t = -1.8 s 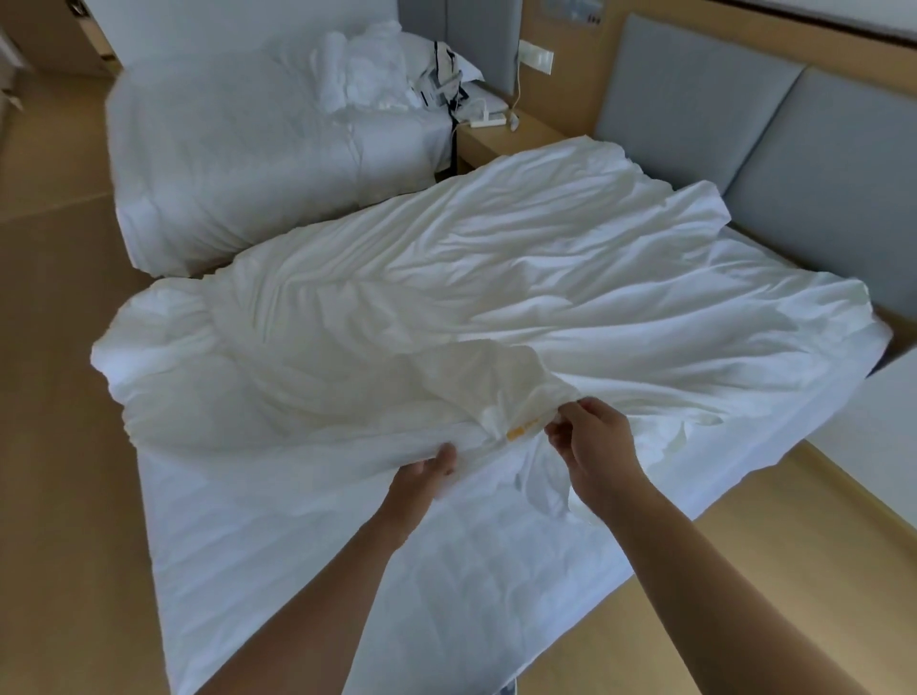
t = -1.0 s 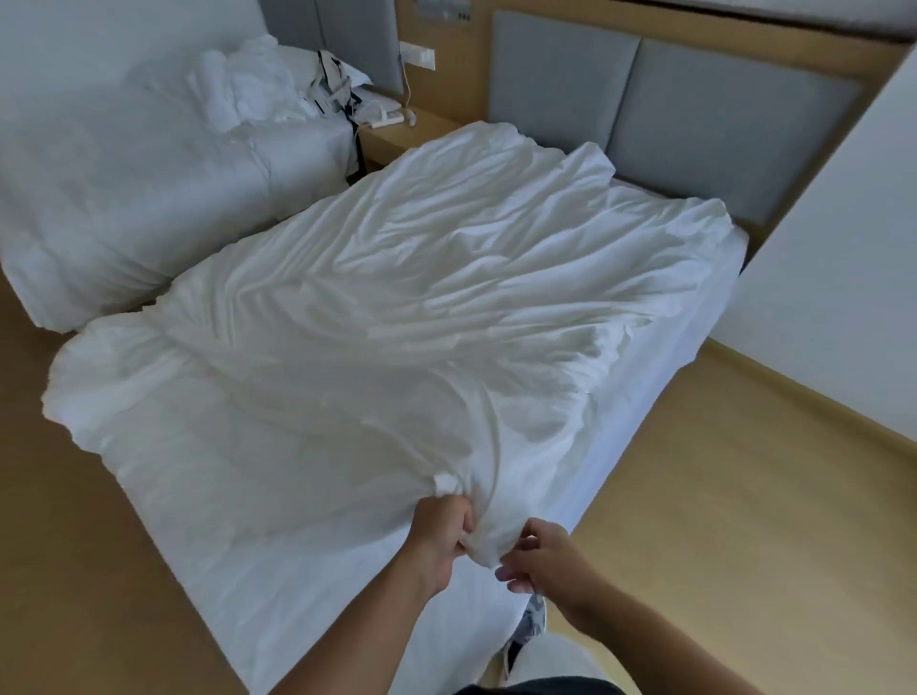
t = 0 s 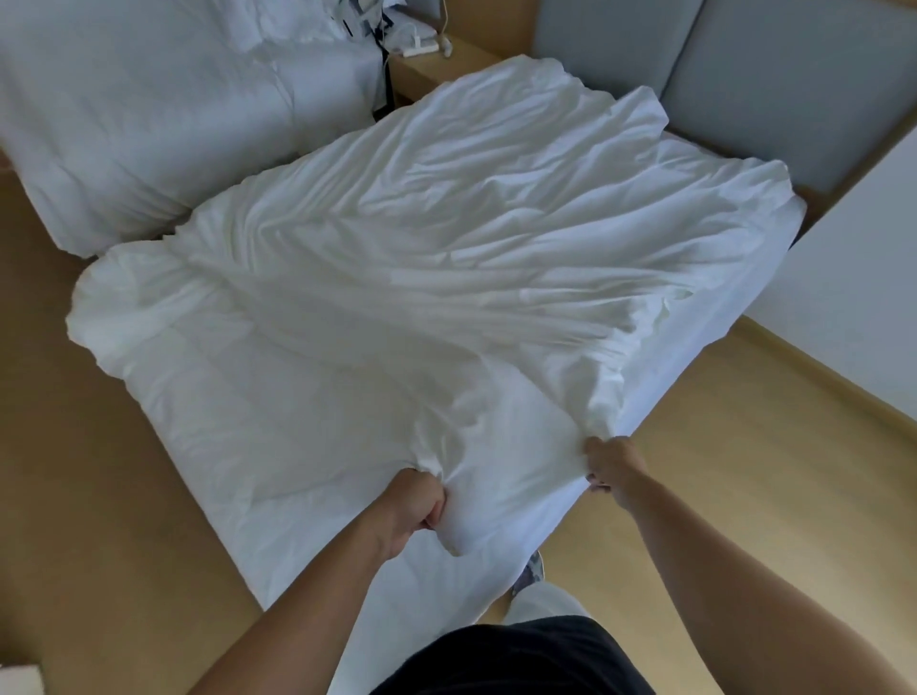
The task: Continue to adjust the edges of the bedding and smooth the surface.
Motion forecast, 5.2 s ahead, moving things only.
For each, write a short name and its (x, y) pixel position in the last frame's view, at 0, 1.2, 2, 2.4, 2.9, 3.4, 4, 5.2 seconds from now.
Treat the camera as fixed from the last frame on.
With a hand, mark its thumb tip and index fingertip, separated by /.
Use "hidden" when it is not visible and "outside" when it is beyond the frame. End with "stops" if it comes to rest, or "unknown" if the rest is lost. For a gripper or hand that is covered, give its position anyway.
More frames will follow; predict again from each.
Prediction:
white duvet cover: (502, 229) (496, 229) (537, 235) (530, 256) (488, 270) (501, 224) (519, 209) (508, 222)
white quilted duvet insert: (301, 394) (298, 421) (358, 409) (330, 421) (282, 439) (329, 387) (363, 364) (359, 386)
left hand: (435, 519)/(441, 502) (432, 545)/(424, 519) (447, 532)/(442, 522) (477, 515)/(476, 540) (448, 523)/(447, 505) (481, 387)/(491, 381) (492, 409)/(496, 410) (403, 416)/(420, 418)
right hand: (593, 449)/(595, 460) (462, 406)/(480, 400) (546, 461)/(552, 445) (450, 457)/(486, 430) (466, 477)/(473, 473) (444, 376)/(474, 348) (514, 342)/(506, 337) (498, 448)/(478, 378)

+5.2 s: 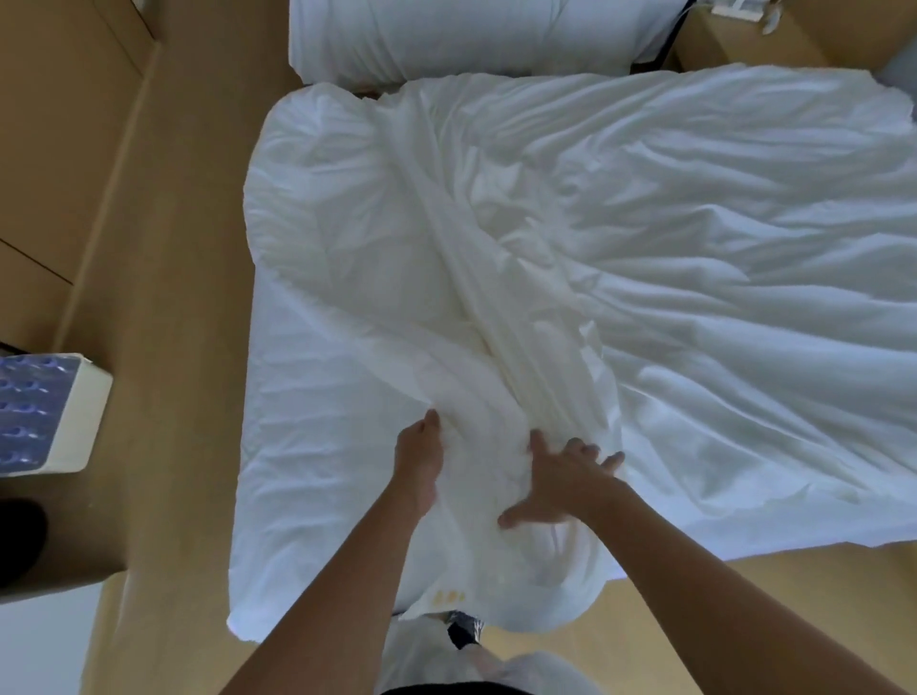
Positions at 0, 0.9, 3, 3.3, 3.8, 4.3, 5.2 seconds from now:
white duvet cover: (702, 272) (702, 272) (569, 473) (397, 364) (411, 374) (361, 316) (362, 365)
white quilted duvet insert: (415, 351) (354, 280) (494, 296) (521, 297) (478, 293) (475, 294) (481, 320)
left hand: (435, 410)/(451, 423) (393, 360)/(386, 381) (418, 345)/(462, 333) (488, 331)/(514, 337) (367, 317)/(379, 321) (268, 317)/(269, 306) (290, 428)/(283, 419)
right hand: (502, 519)/(536, 425) (387, 422)/(444, 375) (402, 355)/(418, 363) (330, 356)/(326, 362) (356, 316)/(359, 328) (446, 326)/(473, 345) (450, 397)/(459, 421)

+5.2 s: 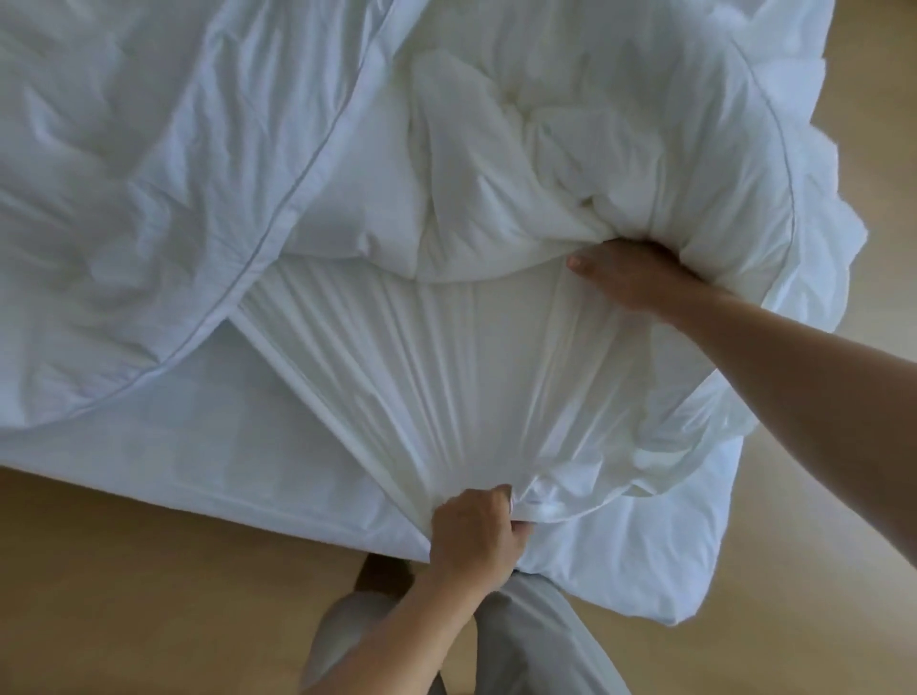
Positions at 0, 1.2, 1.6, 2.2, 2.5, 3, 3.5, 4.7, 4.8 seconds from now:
white duvet cover: (473, 373) (375, 355) (258, 355) (289, 345) (251, 300) (52, 267) (100, 246) outside outside
white quilted duvet insert: (451, 158) (369, 162) (294, 93) (286, 141) (268, 158) (251, 47) (291, 35) (386, 151) (391, 158)
left hand: (528, 510)/(508, 517) (205, 316)/(218, 316) (50, 432)/(88, 471) (21, 362)/outside (21, 368)/(24, 367) outside outside outside outside
right hand: (575, 258)/(592, 265) (262, 439)/(267, 457) outside/(8, 167) (50, 318)/(102, 264) outside outside outside outside outside

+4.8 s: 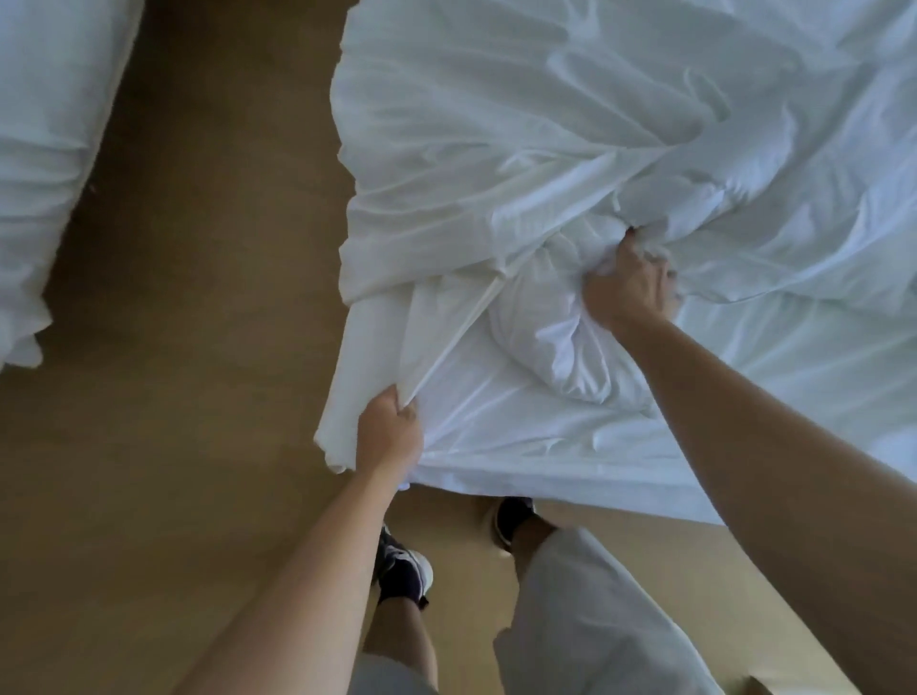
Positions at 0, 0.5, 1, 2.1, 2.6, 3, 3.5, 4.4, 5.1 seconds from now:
white duvet cover: (552, 150) (565, 143) outside outside outside outside outside outside outside
white quilted duvet insert: (731, 208) (900, 237) stops
left hand: (410, 390)/(422, 408) (433, 403)/(412, 394) (617, 185)/(657, 206) (743, 49)/(724, 63) outside outside outside outside outside
right hand: (603, 271)/(645, 226) (486, 268)/(477, 260) (574, 225)/(563, 201) (685, 100)/(661, 136) outside outside outside outside outside

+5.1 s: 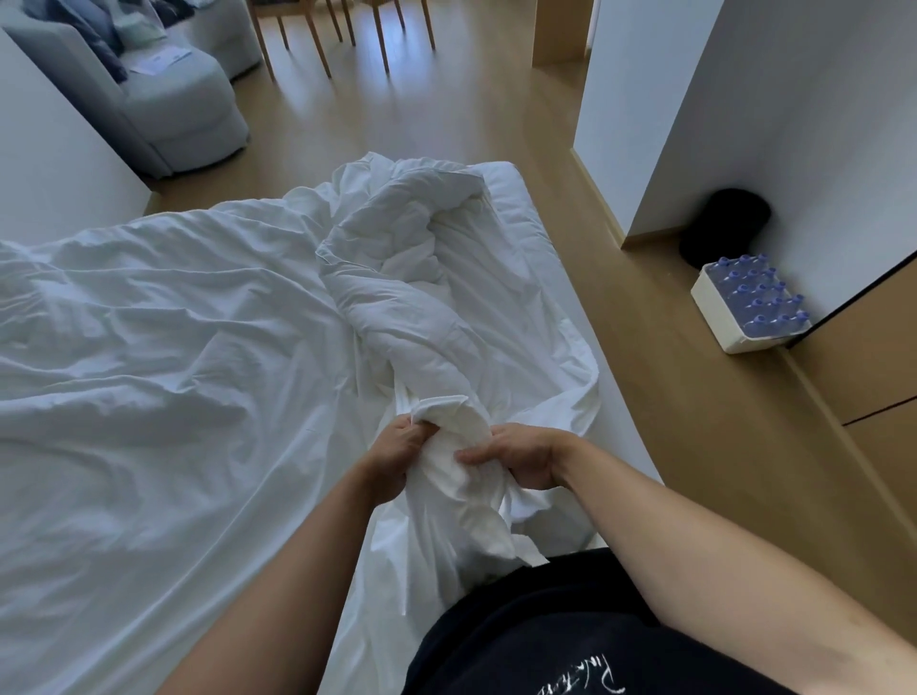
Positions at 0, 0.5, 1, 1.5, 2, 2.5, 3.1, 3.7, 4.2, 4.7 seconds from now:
white duvet cover: (201, 380) (233, 378) (245, 363) (242, 362) (236, 356) (243, 355) (254, 339) (237, 349) (209, 376) (236, 371)
left hand: (440, 420)/(458, 425) (481, 424)/(495, 423) (494, 419)/(498, 416) (491, 417)/(500, 392) (461, 413)/(477, 396) (472, 389)/(471, 370) (478, 397)/(469, 394) (414, 411)/(403, 407) (438, 394)/(454, 399) (464, 437)/(472, 433)
right hand: (454, 463)/(442, 463) (473, 400)/(467, 415) (478, 405)/(461, 413) (467, 372)/(461, 390) (478, 394)/(461, 392) (483, 391)/(461, 377) (459, 364)/(463, 382) (448, 399)/(452, 398) (436, 412)/(444, 411) (498, 430)/(489, 431)

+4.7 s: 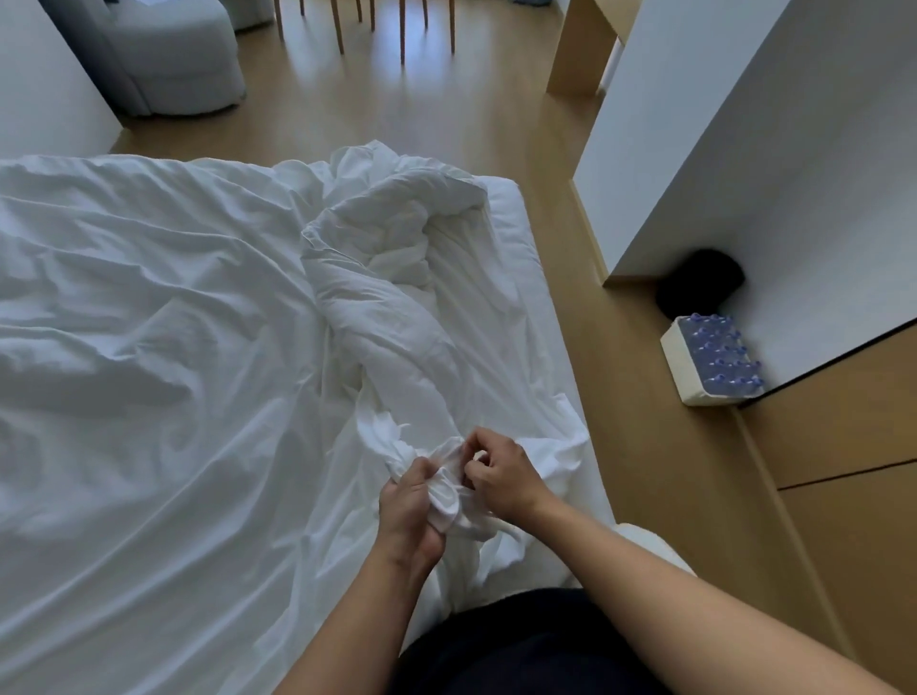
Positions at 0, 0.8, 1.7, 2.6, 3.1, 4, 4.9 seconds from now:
white duvet cover: (193, 358) (374, 359) (322, 392) (213, 501) (217, 490) (235, 477) (465, 441)
white quilted duvet insert: (372, 287) (392, 322) (418, 300) (422, 320) (426, 323) (430, 319) (446, 265)
left hand: (438, 469)/(445, 464) (524, 509)/(509, 507) (517, 527)/(506, 522) (484, 564)/(499, 537) (506, 545)/(531, 534) (496, 566)/(502, 553) outside
right hand: (475, 467)/(467, 467) (550, 487)/(555, 455) (522, 468)/(509, 477) (478, 529)/(485, 524) (504, 557)/(489, 552) (488, 559)/(503, 577) (564, 456)/(570, 471)

